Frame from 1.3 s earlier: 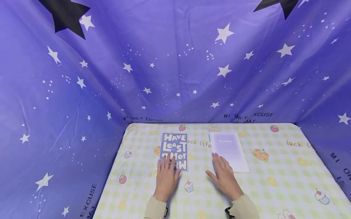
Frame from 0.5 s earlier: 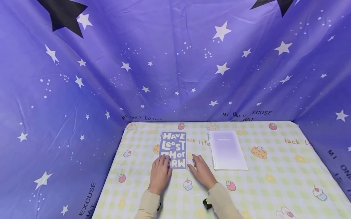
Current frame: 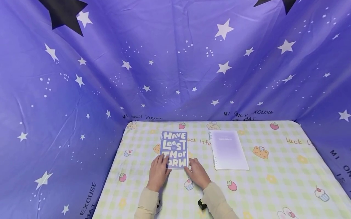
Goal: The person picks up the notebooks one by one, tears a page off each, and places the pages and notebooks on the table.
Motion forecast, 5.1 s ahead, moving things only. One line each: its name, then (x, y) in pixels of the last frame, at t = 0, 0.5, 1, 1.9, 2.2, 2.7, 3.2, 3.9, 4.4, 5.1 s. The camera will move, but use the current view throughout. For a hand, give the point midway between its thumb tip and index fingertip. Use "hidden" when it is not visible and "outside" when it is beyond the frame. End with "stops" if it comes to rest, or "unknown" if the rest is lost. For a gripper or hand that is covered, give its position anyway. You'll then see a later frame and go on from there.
purple spiral notebook with large white lettering: (174, 150) (175, 150) (174, 149) (173, 147) (172, 147) (171, 146) (170, 144) (166, 143) (162, 144) (160, 148)
left hand: (174, 163) (173, 164) (173, 163) (173, 163) (174, 161) (171, 159) (168, 157) (163, 153) (156, 153) (148, 153)
right hand: (191, 166) (191, 165) (190, 166) (187, 159) (184, 157) (179, 155) (173, 153) (163, 151) (160, 153) (155, 160)

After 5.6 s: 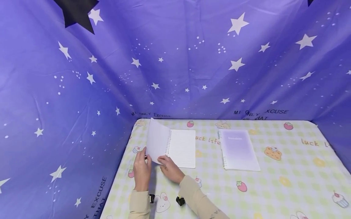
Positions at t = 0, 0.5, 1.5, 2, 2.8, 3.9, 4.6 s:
left hand: (151, 152) (146, 154) (145, 161) (150, 156) (170, 147) unknown
right hand: (163, 163) (167, 167) (167, 169) (166, 167) (181, 147) (194, 139) (195, 138)

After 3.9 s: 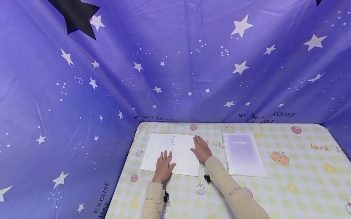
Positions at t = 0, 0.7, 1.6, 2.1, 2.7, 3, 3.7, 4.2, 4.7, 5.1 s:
right hand: (197, 143) (198, 142) (198, 139) (199, 139) (195, 140) (193, 143) (190, 152) (190, 156) (188, 160) (187, 163)

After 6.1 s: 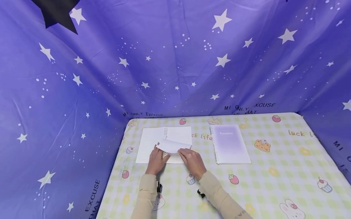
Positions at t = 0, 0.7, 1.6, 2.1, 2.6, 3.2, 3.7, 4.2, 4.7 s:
white notebook page: (174, 147) (175, 153) (175, 166) (174, 170) (173, 172) (173, 178) (174, 175) (173, 168) (174, 170)
left hand: (171, 150) (171, 158) (167, 151) (168, 152) (166, 154) (171, 153) (164, 155) (168, 166) (165, 173)
right hand: (183, 153) (187, 161) (187, 181) (184, 186) (184, 187) (184, 186) (185, 176) (186, 164) (188, 158)

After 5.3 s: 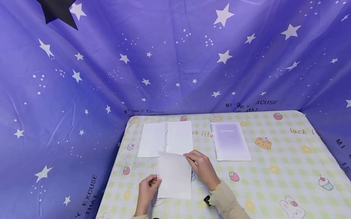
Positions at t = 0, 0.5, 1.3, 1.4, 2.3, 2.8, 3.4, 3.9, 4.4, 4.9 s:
white notebook page: (175, 175) (174, 184) (174, 184) (174, 184) (174, 189) stops
left hand: (165, 179) (165, 187) (164, 189) (164, 188) (151, 169) (147, 157) stops
right hand: (189, 158) (187, 164) (190, 164) (190, 164) (184, 157) (175, 155) (169, 152) stops

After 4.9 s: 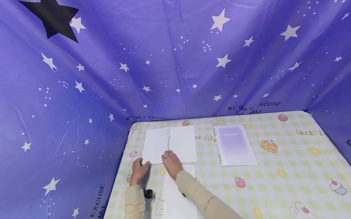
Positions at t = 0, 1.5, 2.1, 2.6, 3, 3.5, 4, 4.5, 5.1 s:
purple spiral notebook with large white lettering: (169, 144) (168, 144) (168, 144) (168, 143) (169, 141) (169, 141) (172, 137) (176, 139) (179, 140)
left hand: (148, 161) (145, 154) (148, 150) (152, 149) (157, 146) (163, 150) (171, 153) (177, 154) (181, 156)
right hand: (170, 159) (169, 158) (165, 156) (163, 154) (161, 150) (162, 146) (169, 142) (182, 143) (190, 144)

